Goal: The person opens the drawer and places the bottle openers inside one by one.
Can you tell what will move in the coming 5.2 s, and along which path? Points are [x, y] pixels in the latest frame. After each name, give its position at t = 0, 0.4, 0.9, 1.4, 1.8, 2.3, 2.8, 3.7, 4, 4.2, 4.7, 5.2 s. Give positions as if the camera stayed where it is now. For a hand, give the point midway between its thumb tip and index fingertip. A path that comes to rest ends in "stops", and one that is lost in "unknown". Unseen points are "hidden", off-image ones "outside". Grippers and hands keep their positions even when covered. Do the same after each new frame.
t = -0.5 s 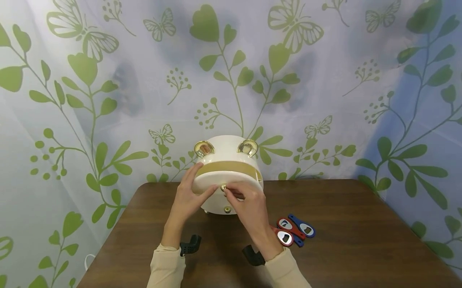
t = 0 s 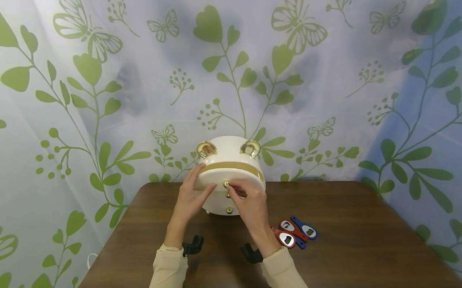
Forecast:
right hand: [230, 187] [230, 184] [231, 182] [231, 181] [231, 178] [232, 178] [233, 186] [231, 195] stops

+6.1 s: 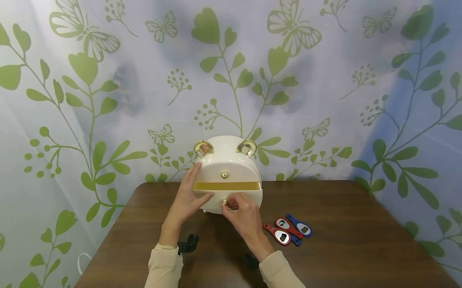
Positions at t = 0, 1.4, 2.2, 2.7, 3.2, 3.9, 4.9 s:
blue bottle opener: [300, 226] [300, 226] [300, 226] [300, 226] [300, 226] hidden [289, 216]
right hand: [228, 205] [229, 212] [271, 185] [285, 187] [291, 197] [292, 211] [291, 216]

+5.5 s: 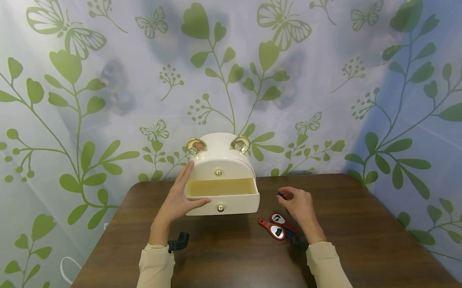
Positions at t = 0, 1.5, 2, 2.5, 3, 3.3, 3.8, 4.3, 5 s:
blue bottle opener: [284, 196] [268, 181] [260, 179] [251, 177] [244, 178] [240, 183] [234, 186] [220, 195] [220, 195]
right hand: [282, 194] [264, 177] [256, 175] [248, 173] [242, 175] [241, 178] [242, 179] [245, 178] [252, 178]

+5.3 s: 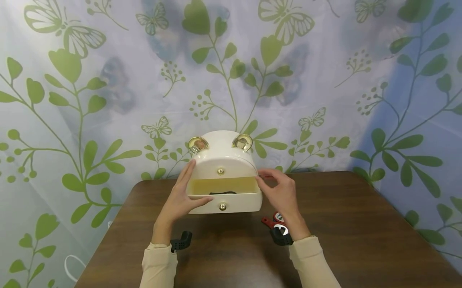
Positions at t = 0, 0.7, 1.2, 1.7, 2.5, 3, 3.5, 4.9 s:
right hand: [261, 176] [271, 180] [278, 190] [275, 203] [272, 215] [279, 216] [287, 215] [284, 217]

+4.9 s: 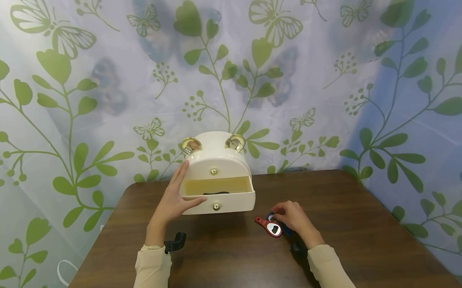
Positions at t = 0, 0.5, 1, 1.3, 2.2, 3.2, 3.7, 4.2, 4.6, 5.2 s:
blue bottle opener: [281, 225] [280, 225] [280, 223] [279, 217] [275, 203] [259, 183] [248, 180] [237, 179] [229, 186] hidden
right hand: [276, 216] [278, 215] [277, 213] [277, 208] [275, 193] [264, 175] [254, 172] [243, 173] [233, 182] [233, 183]

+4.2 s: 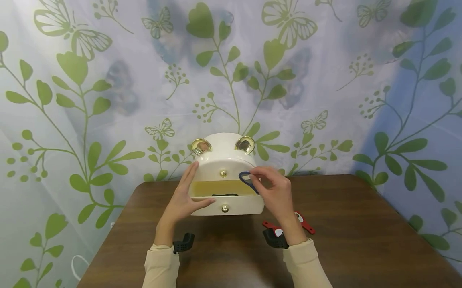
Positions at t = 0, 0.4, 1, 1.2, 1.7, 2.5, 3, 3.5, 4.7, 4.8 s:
blue bottle opener: [249, 182] [240, 189] hidden hidden hidden hidden hidden hidden hidden hidden
right hand: [253, 176] [243, 184] [243, 185] [242, 186] [236, 192] [229, 207] [228, 211] [228, 211] [228, 203] [228, 203]

